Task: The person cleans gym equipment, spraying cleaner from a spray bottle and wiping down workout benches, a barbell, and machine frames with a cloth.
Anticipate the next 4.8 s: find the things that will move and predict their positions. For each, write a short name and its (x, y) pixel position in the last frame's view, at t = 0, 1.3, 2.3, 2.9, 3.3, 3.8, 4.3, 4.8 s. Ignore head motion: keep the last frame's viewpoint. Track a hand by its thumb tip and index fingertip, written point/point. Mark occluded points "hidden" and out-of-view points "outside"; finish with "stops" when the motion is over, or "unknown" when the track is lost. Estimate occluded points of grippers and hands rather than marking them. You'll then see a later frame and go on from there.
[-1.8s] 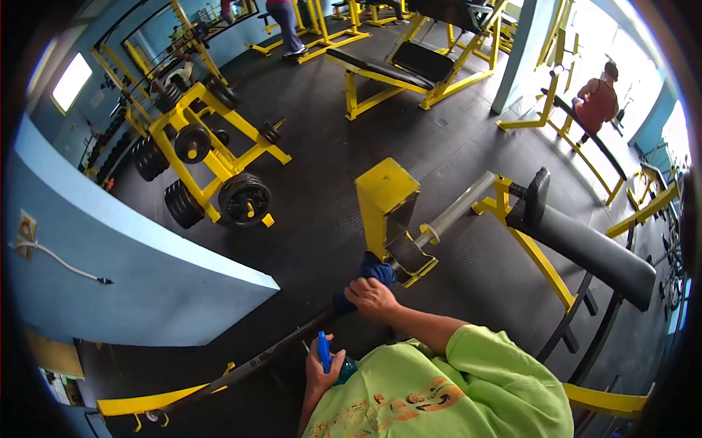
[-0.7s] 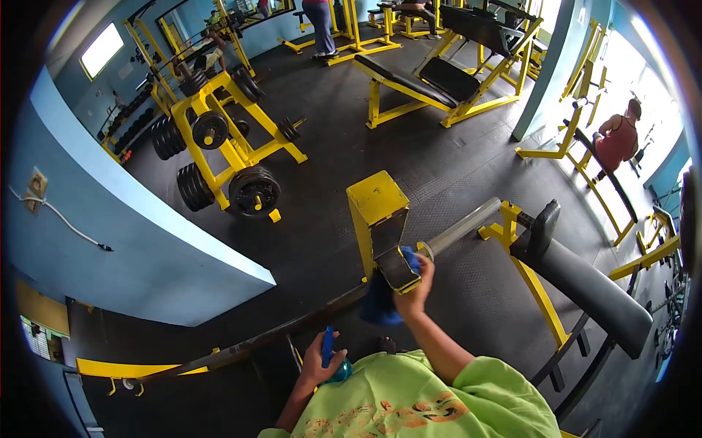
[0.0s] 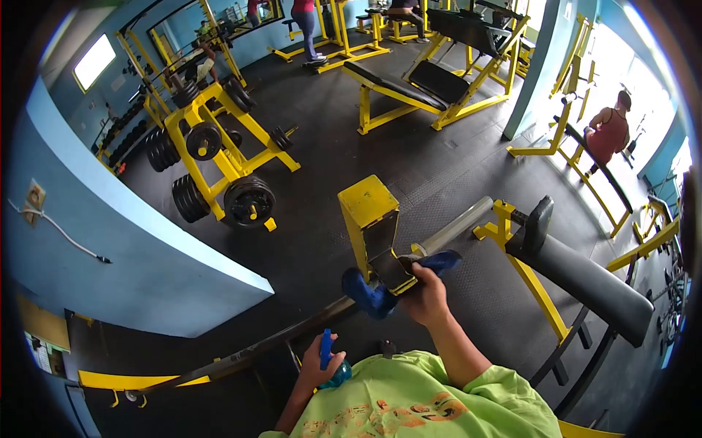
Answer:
blue cleaning cloth: (376, 293) (406, 272) (324, 206) (407, 244) (331, 208) (381, 204) (349, 267) (390, 184)
teal spray bottle with blue trigger: (333, 365) (332, 362) (333, 356) (302, 349) (284, 335) (291, 330) (280, 331) (317, 321)
left hand: (343, 358)/(333, 340) (340, 356)/(328, 339) (342, 346)/(332, 329) (313, 345)/(306, 322) (295, 334)/(292, 310) (301, 328)/(305, 307) (287, 324)/(286, 304) (330, 317)/(328, 296)
right hand: (412, 268)/(398, 262) (425, 280)/(427, 250) (340, 218)/(345, 167) (421, 242)/(443, 215) (342, 209)/(348, 192) (328, 210)/(335, 198) (339, 280)/(343, 271) (382, 204)/(380, 178)

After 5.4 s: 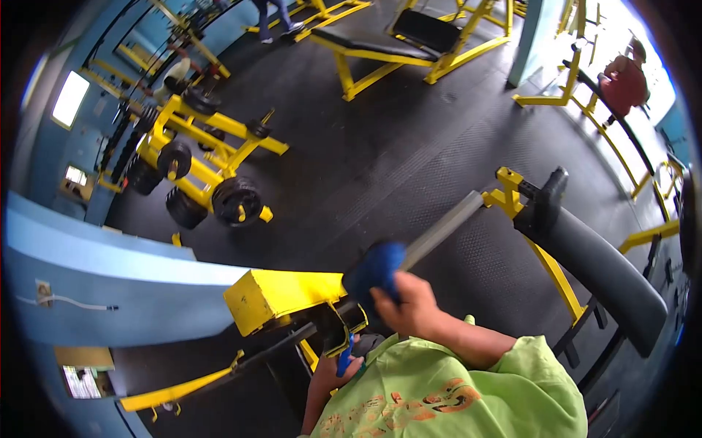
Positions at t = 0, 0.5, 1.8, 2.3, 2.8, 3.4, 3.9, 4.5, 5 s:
blue cleaning cloth: (375, 276) (385, 281) (464, 191) (466, 214) (492, 200) (381, 360) outside outside outside
teal spray bottle with blue trigger: (346, 357) (369, 347) (386, 324) (387, 329) (379, 341) (345, 386) outside outside outside
left hand: (360, 364)/(352, 341) (383, 354)/(375, 330) (398, 327)/(390, 303) (402, 332)/(397, 306) (395, 336)/(385, 311) (350, 372)/(331, 355) outside outside outside
right hand: (373, 296)/(379, 290) (394, 306)/(383, 299) (456, 208)/(468, 195) (491, 205)/(472, 196) (518, 194)/(497, 182) (384, 370)/(382, 359) outside outside outside

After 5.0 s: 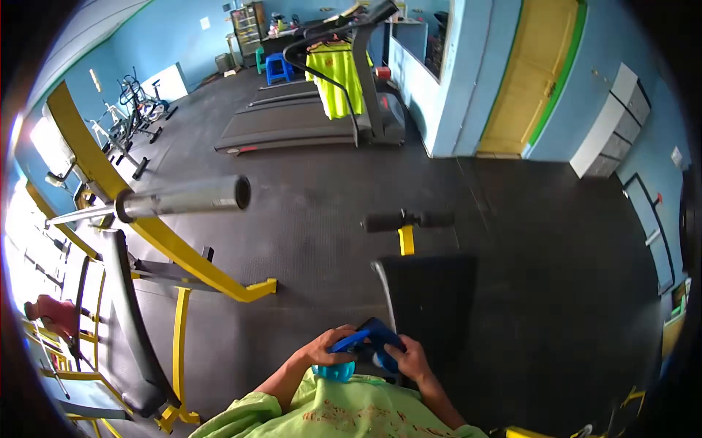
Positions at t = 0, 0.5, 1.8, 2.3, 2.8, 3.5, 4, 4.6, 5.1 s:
blue cleaning cloth: (381, 337) (286, 258) (329, 112) (411, 140) (409, 184) (411, 267) (413, 265) (414, 262) (413, 289)
teal spray bottle with blue trigger: (339, 360) (271, 302) (308, 109) (400, 114) (437, 138) (434, 202) (447, 210) (452, 205) (456, 201)
left hand: (353, 361)/(367, 341) (276, 290)/(273, 268) (310, 113)/(318, 104) (402, 116)/(413, 119) (434, 140)/(443, 151) (430, 200)/(432, 212) (442, 209)/(445, 219) (447, 205)/(452, 216) (452, 201)/(456, 210)
right hand: (385, 346)/(387, 343) (287, 263)/(289, 262) (329, 107)/(328, 112) (402, 140)/(406, 146) (402, 178)/(405, 187) (412, 257)/(413, 270) (410, 260)/(410, 266) (414, 246)/(413, 252) (413, 277)/(411, 286)

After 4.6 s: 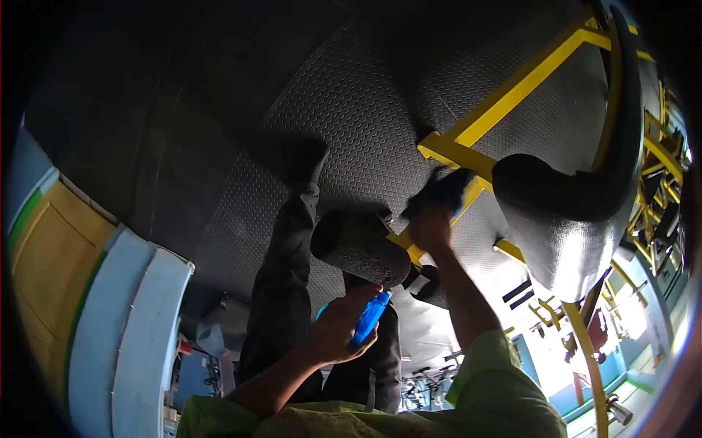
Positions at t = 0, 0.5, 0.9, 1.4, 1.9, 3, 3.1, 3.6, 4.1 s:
blue cleaning cloth: (439, 195) (461, 147) (490, 160) (477, 190) (432, 245) (487, 437) outside outside (493, 432)
teal spray bottle with blue trigger: (360, 321) (323, 311) (338, 325) (372, 342) (422, 348) outside outside outside outside
left hand: (378, 326)/(381, 291) (343, 325)/(344, 291) (351, 342)/(361, 306) (382, 351)/(392, 322) (423, 353)/(435, 330) outside outside outside outside
right hand: (415, 220)/(419, 207) (442, 163)/(449, 150) (479, 197)/(485, 179) (487, 195)/(488, 194) (433, 243)/(427, 233) outside outside outside (489, 436)/(497, 430)

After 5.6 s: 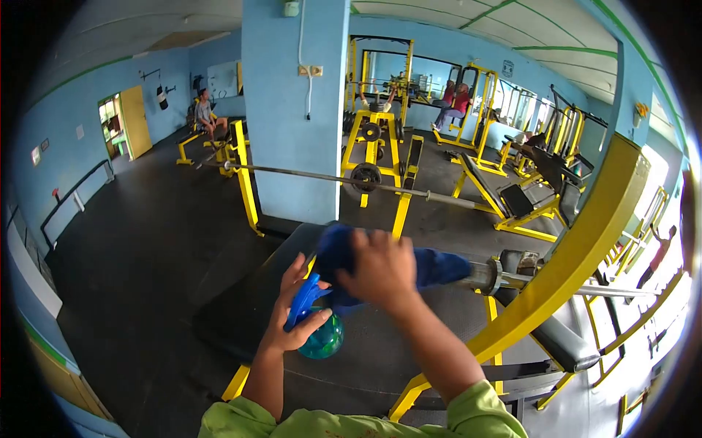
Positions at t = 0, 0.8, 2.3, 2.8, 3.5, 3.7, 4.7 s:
blue cleaning cloth: (378, 263) (481, 270) (546, 356) (578, 285) (583, 296) (566, 295) (629, 294)
teal spray bottle with blue trigger: (315, 322) (323, 332) (401, 390) outside outside outside (593, 320)
left hand: (327, 316)/(322, 288) (326, 325)/(325, 304) (408, 387)/(410, 367) outside/(359, 430) outside outside/(474, 428) (597, 313)/(599, 299)
right hand: (345, 271)/(362, 237) (467, 302)/(468, 286) (554, 358)/(567, 352) (577, 296)/(580, 276) (560, 307)/(564, 284) (559, 310)/(567, 286) (626, 294)/(632, 285)

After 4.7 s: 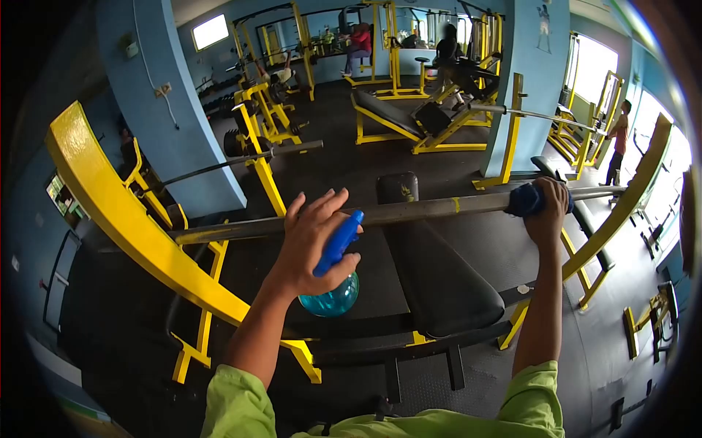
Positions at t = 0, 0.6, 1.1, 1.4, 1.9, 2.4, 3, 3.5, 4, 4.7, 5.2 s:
blue cleaning cloth: (530, 199) (491, 204) (459, 208) (507, 202) (592, 196) (588, 200) (609, 196) (639, 212) (607, 177) (604, 281) (641, 205)
teal spray bottle with blue trigger: (331, 276) (342, 283) (343, 285) (348, 283) (351, 285) (582, 239) (563, 250) (563, 251) (563, 252) (567, 248) (625, 242)
left hand: (352, 261)/(353, 232) (367, 258)/(366, 229) (363, 261)/(368, 234) (365, 259)/(369, 235) (350, 268)/(350, 211) (584, 233)/(580, 210) (569, 236)/(564, 218) (570, 235)/(565, 222) (570, 238)/(564, 219) (571, 238)/(569, 219) (627, 236)/(622, 220)
right hand: (523, 200)/(528, 181) (494, 212)/(493, 189) (472, 221)/(469, 189) (495, 205)/(508, 185) (590, 198)/(595, 186) (585, 207)/(593, 189) (604, 194)/(613, 184) (637, 205)/(640, 195) (614, 176)/(613, 169) (611, 275)/(609, 270) (638, 206)/(641, 194)

